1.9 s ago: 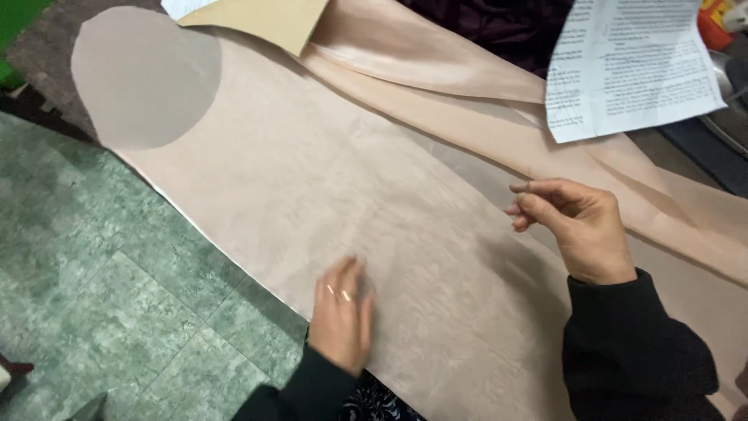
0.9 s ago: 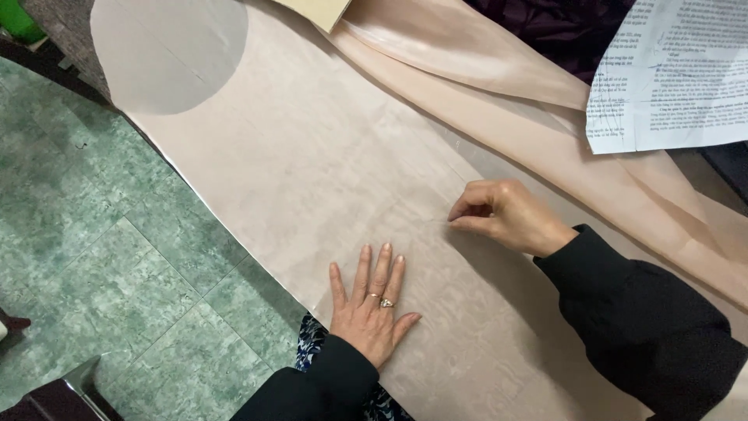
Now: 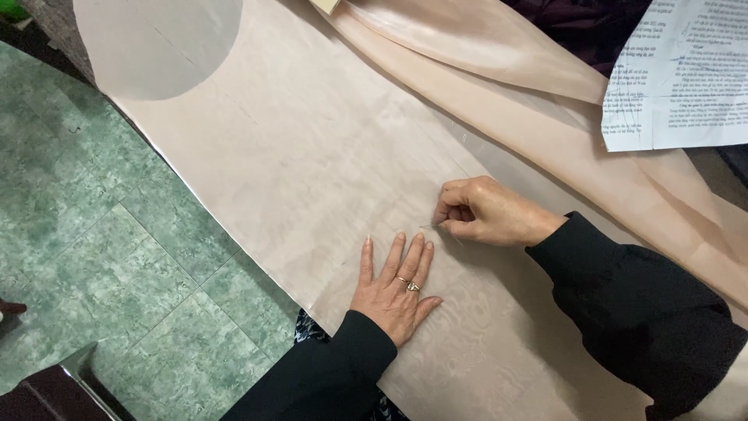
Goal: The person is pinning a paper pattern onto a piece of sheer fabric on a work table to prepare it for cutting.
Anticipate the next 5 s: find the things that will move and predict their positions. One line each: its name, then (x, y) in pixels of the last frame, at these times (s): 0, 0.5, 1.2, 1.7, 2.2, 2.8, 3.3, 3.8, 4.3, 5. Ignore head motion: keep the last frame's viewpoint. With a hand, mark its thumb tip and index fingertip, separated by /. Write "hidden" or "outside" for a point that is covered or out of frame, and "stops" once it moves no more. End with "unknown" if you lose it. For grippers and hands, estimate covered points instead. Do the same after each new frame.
threaded sewing needle: (430, 225) (427, 224) (424, 226) (425, 225) (424, 225) (423, 224) (421, 227) (420, 227) (419, 225) (406, 229)
right hand: (445, 225)/(441, 232) (440, 225)/(436, 228) (436, 222)/(434, 225) (437, 219)/(438, 224) (435, 220)/(432, 226) (440, 218)/(433, 225) (437, 224)/(434, 225) (434, 225)/(436, 226) (439, 225)/(437, 224) (423, 225)/(429, 218)

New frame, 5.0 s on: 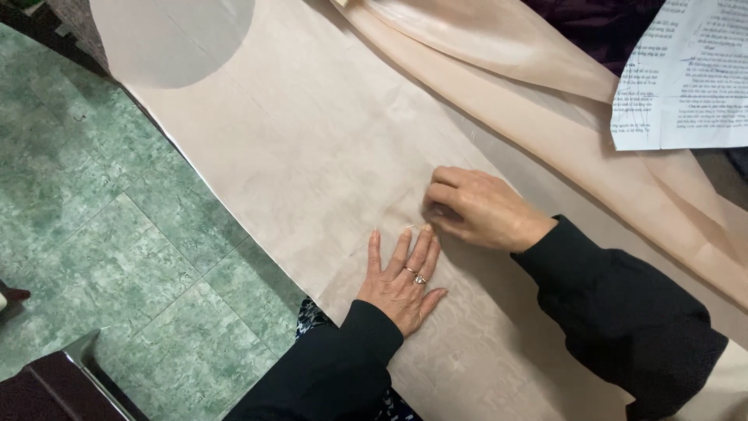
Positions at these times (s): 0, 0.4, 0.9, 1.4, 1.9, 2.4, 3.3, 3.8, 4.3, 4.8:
threaded sewing needle: (415, 225) (409, 225) (401, 225) (393, 225) (418, 177) (534, 158) (524, 178) (418, 222) (415, 221) (412, 224)
left hand: (446, 292)/(439, 241) (447, 292)/(437, 250) (446, 294)/(438, 250) (447, 292)/(439, 247) (446, 291)/(437, 242) (446, 291)/(439, 239) (450, 290)/(441, 237) (426, 298)/(412, 248) (435, 295)/(423, 244) (432, 295)/(423, 244)
right hand: (432, 221)/(438, 214) (421, 222)/(419, 220) (413, 228)/(410, 223) (394, 223)/(392, 217) (418, 180)/(418, 184) (535, 156)/(533, 169) (527, 187)/(525, 182) (427, 223)/(429, 224) stops

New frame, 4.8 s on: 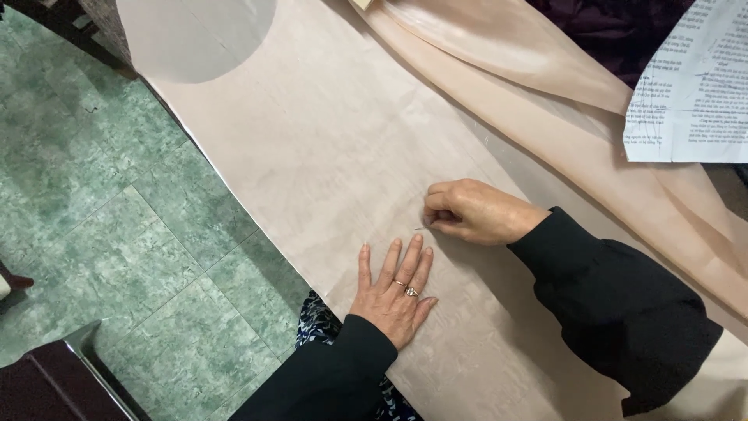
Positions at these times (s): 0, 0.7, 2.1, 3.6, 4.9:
threaded sewing needle: (421, 228) (416, 229) (413, 232) (399, 238) (384, 239)
right hand: (436, 224)/(435, 230) (429, 224)/(427, 227) (426, 226)/(426, 230) (415, 230)/(420, 224) (386, 237)/(385, 239)

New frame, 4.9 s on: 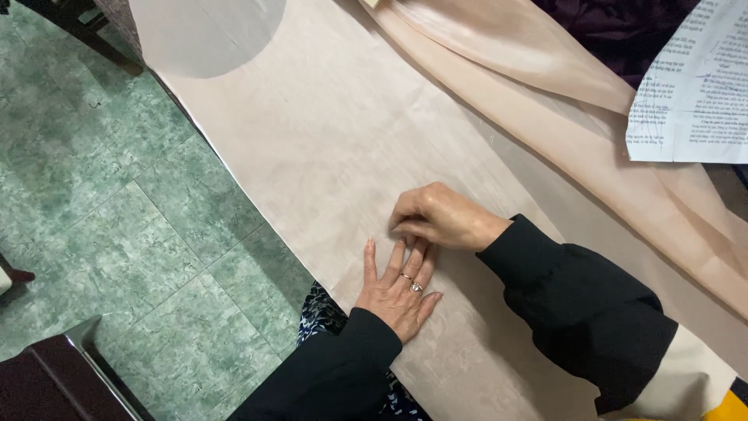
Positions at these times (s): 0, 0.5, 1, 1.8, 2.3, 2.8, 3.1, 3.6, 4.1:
threaded sewing needle: (392, 232) (431, 156) (474, 126) (497, 112) (458, 150) (423, 182) (412, 228) (406, 231) (405, 232)
left hand: (443, 294)/(436, 245) (440, 296)/(435, 245) (440, 296)/(434, 245) (441, 295)/(435, 245) (442, 295)/(437, 245) (428, 309)/(420, 259) (432, 308)/(422, 254) stops
right hand: (393, 230)/(393, 232) (430, 161)/(434, 164) (474, 134)/(474, 144) (492, 130)/(496, 117) (583, 88)/(586, 91) (432, 188)/(439, 192) (419, 228)/(423, 229) (424, 228)/(423, 235) (423, 228)/(417, 234)

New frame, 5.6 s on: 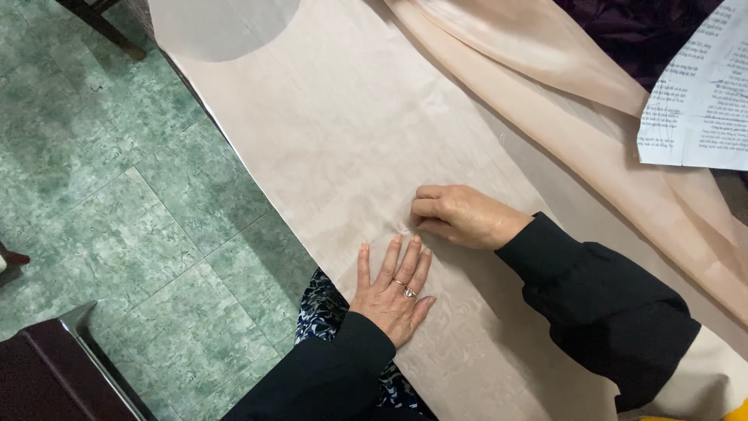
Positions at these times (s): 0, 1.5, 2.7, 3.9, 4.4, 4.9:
threaded sewing needle: (410, 230) (403, 232) (393, 238) hidden (377, 240) (382, 215)
right hand: (420, 225)/(417, 227) (420, 223)/(416, 232) (415, 228)/(412, 233) (383, 227)/(381, 227) (377, 241)/(364, 229) (382, 212)/(383, 218)

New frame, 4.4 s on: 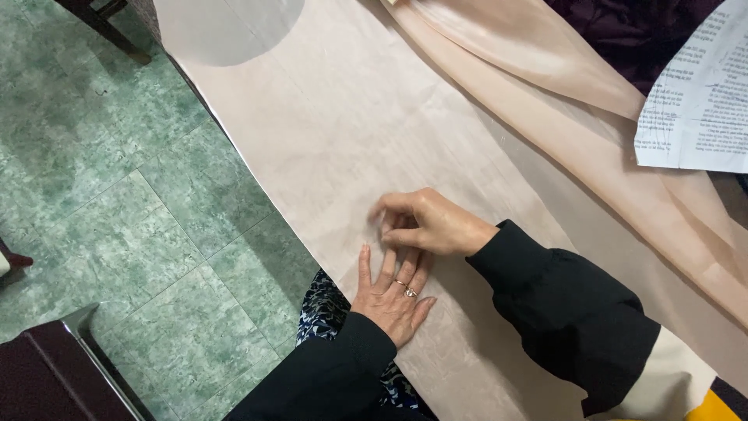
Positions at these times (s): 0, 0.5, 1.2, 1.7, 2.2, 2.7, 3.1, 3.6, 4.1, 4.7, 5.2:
threaded sewing needle: (381, 237) (386, 213) (443, 149) (488, 109) (505, 98) (450, 149) (401, 233) (397, 235) (394, 234) (390, 234) (388, 237)
left hand: (438, 298)/(434, 249) (437, 298)/(432, 251) (435, 300)/(430, 251) (436, 300)/(431, 251) (437, 299)/(431, 251) (436, 299)/(430, 249) (428, 313)/(419, 261) (424, 306)/(414, 256) stops
right hand: (381, 238)/(369, 227) (386, 210)/(387, 216) (443, 158)/(441, 162) (487, 122)/(488, 127) (503, 110)/(505, 117) (455, 156)/(453, 158) (406, 236)/(412, 236) (406, 233)/(409, 237) (410, 229)/(404, 235) (399, 228)/(397, 232) (397, 231)/(399, 237)

